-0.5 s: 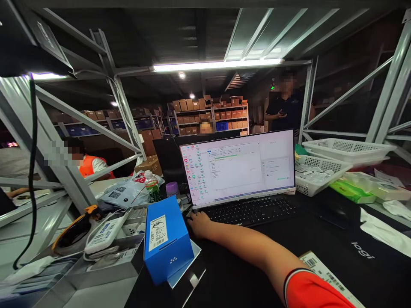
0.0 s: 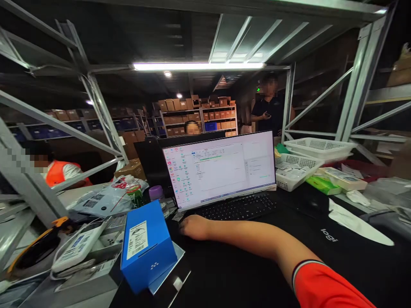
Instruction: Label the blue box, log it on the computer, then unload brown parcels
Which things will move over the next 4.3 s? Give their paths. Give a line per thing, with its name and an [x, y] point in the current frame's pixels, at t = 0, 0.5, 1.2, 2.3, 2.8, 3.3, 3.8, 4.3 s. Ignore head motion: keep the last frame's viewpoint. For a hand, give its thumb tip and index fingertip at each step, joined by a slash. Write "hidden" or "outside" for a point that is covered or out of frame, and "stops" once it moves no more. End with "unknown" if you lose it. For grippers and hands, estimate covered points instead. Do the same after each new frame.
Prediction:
black marker pen: hidden [248, 256] [296, 252] [319, 248] [324, 241] [372, 205] [341, 264] [327, 269]
black marker cap: hidden [236, 273] [293, 272] [309, 261] [314, 251] [320, 273] [273, 242] [272, 245]
right hand: [185, 233]/[183, 237] [258, 246]/[251, 238] [302, 251]/[289, 258] [316, 239]/[319, 248] [316, 240]/[319, 246] [361, 202]/[378, 217] [319, 250]/[328, 270] [305, 273]/[315, 284]

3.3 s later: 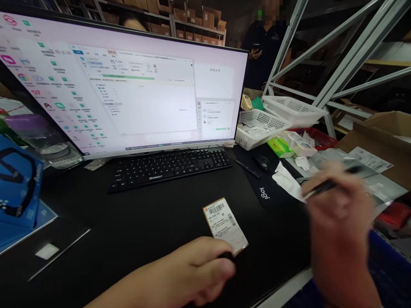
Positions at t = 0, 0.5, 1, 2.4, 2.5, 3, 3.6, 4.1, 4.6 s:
black marker pen: [328, 184] [258, 232] [245, 232] [246, 234] [247, 235] [249, 230] [246, 233] [248, 227] [248, 229]
black marker cap: [226, 258] [204, 203] stops
left hand: [238, 244]/[223, 267] [208, 208]/[208, 208] [207, 212]/[200, 215] stops
right hand: [316, 179]/[324, 198] [242, 219]/[245, 234] [222, 235]/[228, 244] [223, 238]/[230, 248] [224, 237]/[230, 247] [226, 232]/[233, 243] [224, 236]/[231, 246] [227, 230]/[233, 240] [227, 231]/[232, 241]

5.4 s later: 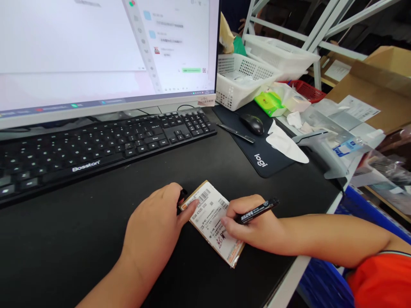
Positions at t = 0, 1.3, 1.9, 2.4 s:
black marker pen: [253, 214] [253, 215] [266, 198] [276, 204]
black marker cap: [183, 193] [183, 194] [182, 194] [194, 211]
left hand: [190, 201]/[178, 210] [190, 201]/[178, 210] [187, 197]/[179, 204] [202, 214]/[202, 209]
right hand: [223, 220]/[235, 231] [224, 223]/[238, 236] [233, 204]/[245, 215] [268, 193]/[246, 195]

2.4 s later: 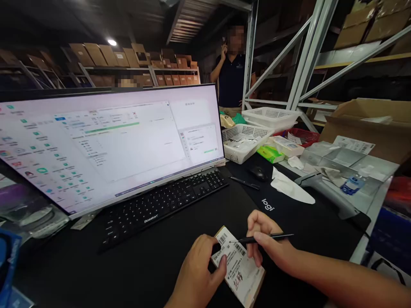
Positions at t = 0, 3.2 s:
black marker pen: [265, 238] [237, 250]
right hand: [254, 229]/[248, 233] [237, 261]/[238, 252]

